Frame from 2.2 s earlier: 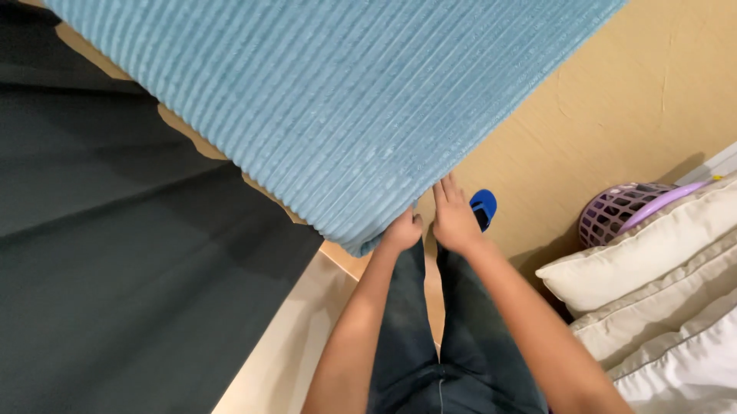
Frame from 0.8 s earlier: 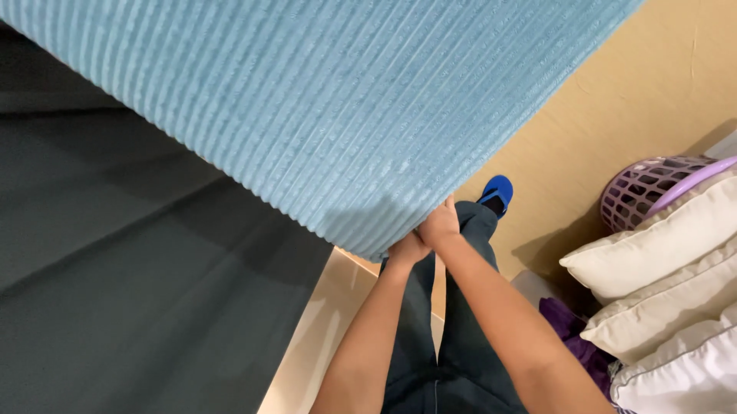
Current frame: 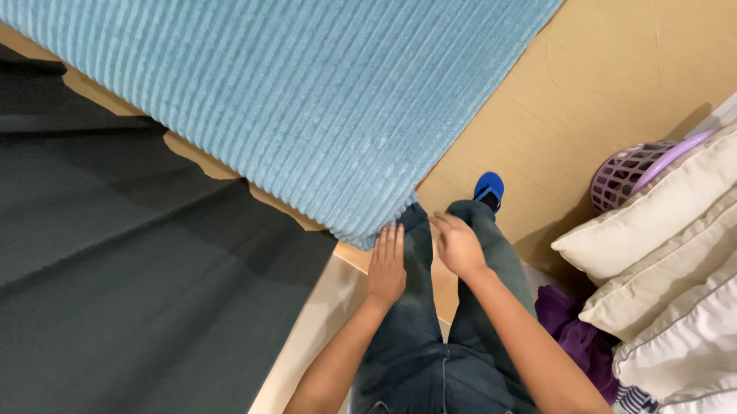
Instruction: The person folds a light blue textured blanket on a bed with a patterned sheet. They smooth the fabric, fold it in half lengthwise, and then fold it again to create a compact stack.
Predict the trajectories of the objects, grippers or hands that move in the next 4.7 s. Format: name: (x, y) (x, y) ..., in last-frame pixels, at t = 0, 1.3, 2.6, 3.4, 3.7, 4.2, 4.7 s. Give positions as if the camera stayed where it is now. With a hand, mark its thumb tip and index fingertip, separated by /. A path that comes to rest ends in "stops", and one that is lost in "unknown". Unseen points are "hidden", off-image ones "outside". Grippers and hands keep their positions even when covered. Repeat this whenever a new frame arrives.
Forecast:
light blue ribbed blanket: (311, 86) (312, 99) (339, 123) (325, 94) (321, 99) (333, 101) (339, 100)
left hand: (394, 262)/(397, 225) (407, 223)/(394, 202) (398, 256)/(378, 225) (394, 238)/(383, 213) (392, 234)/(377, 210) (389, 239)/(374, 217) (393, 246)/(392, 219)
right hand: (443, 235)/(431, 217) (401, 225)/(394, 206) (399, 228)/(391, 209) (399, 228)/(391, 211) (420, 244)/(424, 223) (419, 190)/(416, 186) (430, 164)/(434, 158)

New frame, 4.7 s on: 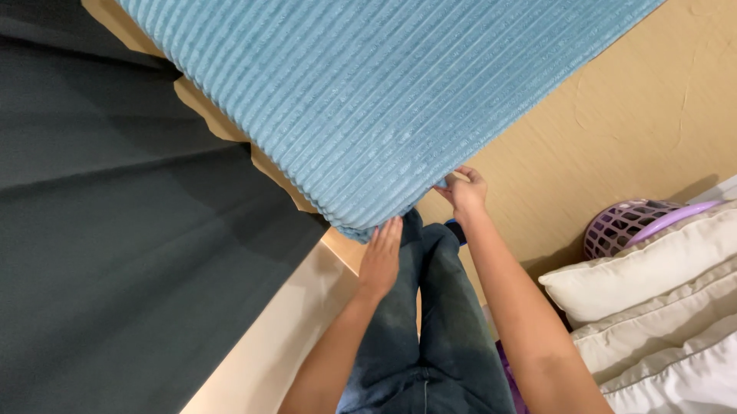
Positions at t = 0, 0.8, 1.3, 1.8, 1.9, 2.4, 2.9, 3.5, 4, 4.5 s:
light blue ribbed blanket: (374, 86) (367, 75) (361, 72) (350, 80) (344, 73) (349, 57) (342, 37) (377, 92) (384, 95) (374, 79)
left hand: (393, 248)/(398, 220) (413, 250)/(398, 202) (421, 247)/(404, 198) (409, 256)/(408, 209) (404, 252)/(406, 210) (409, 237)/(407, 193) (422, 195)/(434, 183) (375, 263)/(375, 235) (371, 243)/(372, 220) (367, 245)/(373, 223)
right hand: (448, 174)/(453, 169) (414, 245)/(416, 197) (404, 212)/(404, 188) (414, 215)/(416, 190) (415, 223)/(415, 195) (415, 206)/(414, 193) (416, 203)/(420, 181) (396, 259)/(388, 235) (376, 243)/(373, 220) (374, 230)/(374, 209)

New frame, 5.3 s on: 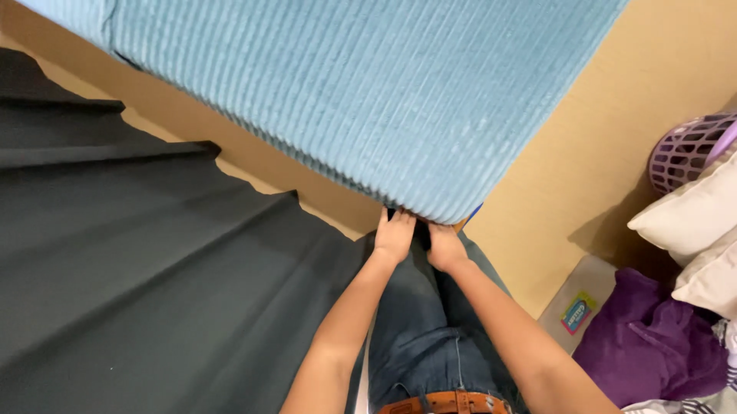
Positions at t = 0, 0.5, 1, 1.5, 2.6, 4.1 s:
light blue ribbed blanket: (374, 80) (361, 56) (368, 7) outside outside (333, 21)
left hand: (406, 233)/(412, 211) (409, 226)/(409, 221) (406, 226)/(388, 203) (332, 132)/(270, 62) (334, 131)/(292, 39) (354, 220)/(367, 196)
right hand: (434, 249)/(430, 218) (431, 248)/(424, 222) (445, 222)/(441, 213) (433, 202)/(439, 207) (441, 193)/(450, 196) (387, 227)/(392, 211)

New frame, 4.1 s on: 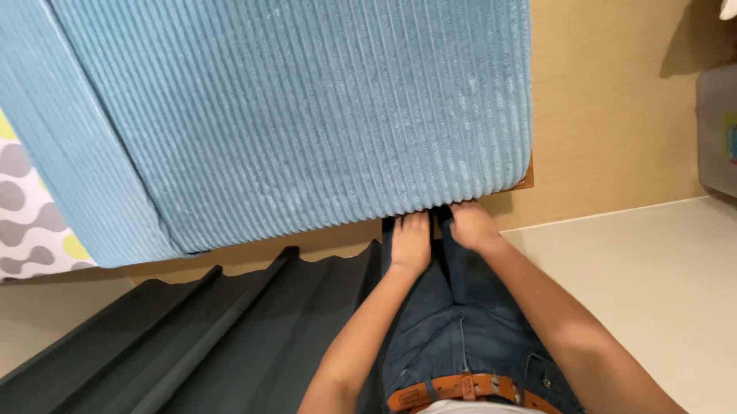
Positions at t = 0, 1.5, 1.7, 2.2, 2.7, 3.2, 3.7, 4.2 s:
light blue ribbed blanket: (288, 115) (282, 114) (275, 117) (285, 125) (291, 134) (294, 143) (320, 132) (333, 120)
left hand: (426, 240)/(421, 213) (434, 208)/(427, 191) (445, 210)/(434, 189) (414, 244)/(408, 216) (403, 235)/(397, 216) (407, 233)/(397, 209) (365, 244)/(356, 220) (378, 213)/(370, 196)
right hand: (458, 225)/(451, 207) (470, 222)/(456, 206) (469, 221)/(455, 202) (446, 218)/(448, 186) (428, 241)/(427, 216) (400, 228)/(397, 216) (397, 241)/(382, 209) (385, 239)/(376, 201)

